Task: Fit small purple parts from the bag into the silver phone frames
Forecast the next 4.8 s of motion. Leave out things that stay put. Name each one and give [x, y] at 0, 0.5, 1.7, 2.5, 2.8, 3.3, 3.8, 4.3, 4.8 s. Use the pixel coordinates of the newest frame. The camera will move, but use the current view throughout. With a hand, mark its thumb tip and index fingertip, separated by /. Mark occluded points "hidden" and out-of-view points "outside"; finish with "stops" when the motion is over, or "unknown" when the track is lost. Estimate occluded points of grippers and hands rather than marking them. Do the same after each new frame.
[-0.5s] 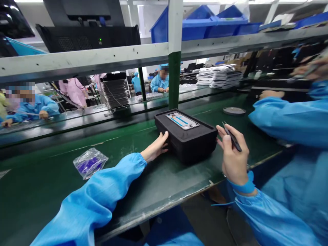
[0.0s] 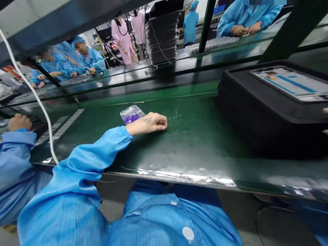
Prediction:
black tweezers: hidden hidden outside [188, 121] [186, 123] [186, 123] [186, 126] [194, 106] [187, 111]
black foam tray: [284, 87] [284, 87] [286, 98] [138, 121] [131, 159] [136, 158] [135, 157] [169, 155] [170, 156]
silver phone frame: [291, 83] [291, 83] [272, 85] [146, 110] [141, 141] [145, 142] [144, 142] [172, 141] [169, 144]
left hand: [165, 126]/[164, 129] [164, 131]/[164, 133] [229, 86]/[230, 89] [125, 108]/[127, 105] [121, 135]/[121, 130] [123, 135]/[124, 130] [123, 136]/[125, 131] [151, 139]/[147, 123] [171, 164]/[167, 163]

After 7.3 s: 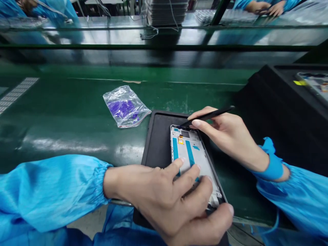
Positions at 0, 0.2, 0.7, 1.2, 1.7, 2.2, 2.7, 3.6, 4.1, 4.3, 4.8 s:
black tweezers: [206, 117] [205, 119] [208, 122] [205, 117] [204, 118] [205, 116] [207, 117] [209, 115] [204, 116] [206, 116] [238, 107]
silver phone frame: [192, 163] [192, 163] [192, 164] [192, 163] [193, 162] [194, 161] [194, 161] [191, 165] [197, 161] [195, 163] [183, 164]
left hand: [209, 234]/[223, 207] [218, 233]/[229, 205] [212, 228]/[228, 208] [211, 229]/[229, 208] [218, 232]/[230, 204] [211, 219]/[231, 199] [210, 221]/[229, 204] [195, 223]/[212, 205] [207, 217]/[233, 201] [200, 216]/[227, 200] [181, 218]/[190, 202]
right hand: [190, 121]/[187, 121] [190, 122]/[185, 122] [191, 125]/[186, 122] [189, 121]/[186, 122] [189, 121]/[188, 124] [190, 120]/[187, 120] [193, 120]/[189, 122] [195, 117]/[192, 120] [192, 119]/[187, 121] [193, 118]/[190, 121] [220, 105]/[214, 108]

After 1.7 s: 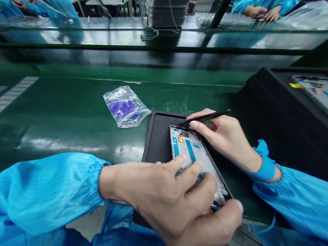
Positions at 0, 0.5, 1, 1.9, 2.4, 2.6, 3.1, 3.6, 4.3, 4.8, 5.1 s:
black tweezers: [204, 118] [204, 116] [206, 118] [208, 116] [204, 117] [205, 117] [237, 108] [249, 118] [203, 119] stops
silver phone frame: [193, 162] [194, 161] [193, 160] [190, 165] [196, 161] [194, 163] [183, 163] stops
left hand: [218, 230]/[230, 203] [211, 218]/[230, 198] [209, 220]/[228, 203] [195, 222]/[212, 204] [207, 216]/[232, 200] [200, 215]/[227, 199] [181, 218]/[190, 201] [172, 222]/[169, 220] [176, 220]/[177, 216] stops
right hand: [189, 121]/[188, 124] [190, 120]/[187, 120] [193, 121]/[189, 123] [195, 118]/[192, 120] [192, 119]/[187, 122] [193, 118]/[189, 121] [220, 106]/[213, 108] [222, 117]/[214, 119] [192, 122]/[187, 121] stops

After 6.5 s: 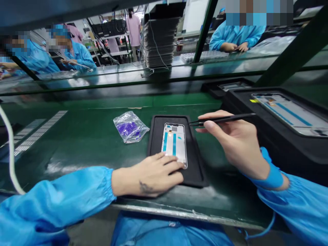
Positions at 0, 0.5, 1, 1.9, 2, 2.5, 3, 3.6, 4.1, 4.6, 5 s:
black tweezers: [223, 120] [242, 135] [231, 162] [310, 158] [298, 147] [168, 117] [161, 117] [193, 121] [186, 128] [183, 129] [186, 128]
black foam tray: [174, 150] [167, 101] [159, 89] [145, 92] stops
silver phone frame: [174, 144] [166, 99] [158, 87] [146, 91] stops
black foam tray: [229, 87] [229, 87] [229, 87] [191, 114] [184, 133] [184, 166] stops
silver phone frame with yellow tab: [233, 86] [233, 86] [233, 86] [191, 109] [184, 123] [179, 153] stops
left hand: [173, 180]/[175, 178] [166, 113]/[168, 110] [181, 98]/[185, 92] [187, 128]/[188, 128] [190, 157]/[189, 154] [139, 128]/[139, 130] [140, 131]/[143, 130] [155, 140]/[154, 140] [155, 136]/[158, 136] [157, 137]/[158, 137] [154, 137]/[153, 136]
right hand: [204, 121]/[200, 119] [220, 135]/[213, 132] [215, 161]/[208, 158] [254, 146]/[254, 141] [252, 140]/[250, 134] [155, 120]/[156, 120] [150, 120]/[152, 120] [179, 124]/[178, 123] [172, 130]/[171, 130] [170, 131]/[169, 132] [174, 130]/[172, 129]

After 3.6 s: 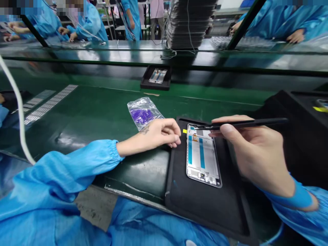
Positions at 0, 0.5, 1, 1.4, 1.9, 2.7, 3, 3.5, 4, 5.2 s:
black tweezers: [241, 124] [227, 131] [222, 131] [226, 131] [226, 131] [222, 131] [221, 131] [227, 132] [234, 133] [214, 138]
small purple part: hidden [177, 135] [176, 133] [175, 132] [176, 136] [180, 136] [178, 135] hidden hidden [179, 143]
left hand: [178, 137]/[177, 136] [177, 132]/[180, 132] [180, 134]/[181, 133] [176, 132]/[175, 131] [177, 134]/[177, 134] [179, 137]/[183, 132] [179, 135]/[180, 132] [173, 135]/[180, 135] [177, 137]/[180, 136] [179, 141]/[181, 142]
right hand: [218, 124]/[214, 122] [207, 130]/[202, 129] [203, 131]/[199, 130] [207, 130]/[202, 128] [207, 131]/[202, 130] [204, 130]/[201, 128] [205, 130]/[201, 129] [208, 131]/[202, 129] [213, 132]/[207, 129] [195, 138]/[191, 137]

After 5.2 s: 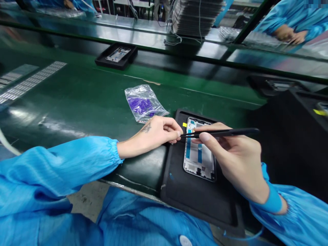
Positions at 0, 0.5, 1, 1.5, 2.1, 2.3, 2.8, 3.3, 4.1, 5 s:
black tweezers: [220, 133] [219, 131] [217, 128] [222, 129] [227, 112] [231, 115] [222, 120] [224, 123] [227, 126] [221, 125]
silver phone frame with yellow tab: [200, 150] [200, 150] [200, 150] [200, 150] [203, 148] [205, 153] [211, 170] stops
left hand: [179, 134]/[182, 135] [179, 136]/[185, 135] [176, 134]/[185, 132] [179, 135]/[187, 131] [197, 170]/[187, 169] [196, 182]/[186, 178] [197, 192]/[202, 187] [195, 183]/[200, 183] [199, 186]/[202, 184] [197, 185]/[203, 184]
right hand: [199, 132]/[194, 131] [200, 130]/[196, 130] [200, 129]/[195, 129] [202, 130]/[196, 130] [214, 111]/[209, 114] [218, 111]/[214, 115] [214, 116]/[208, 121] [212, 123]/[207, 124] [210, 129]/[207, 127] [209, 125]/[206, 126]

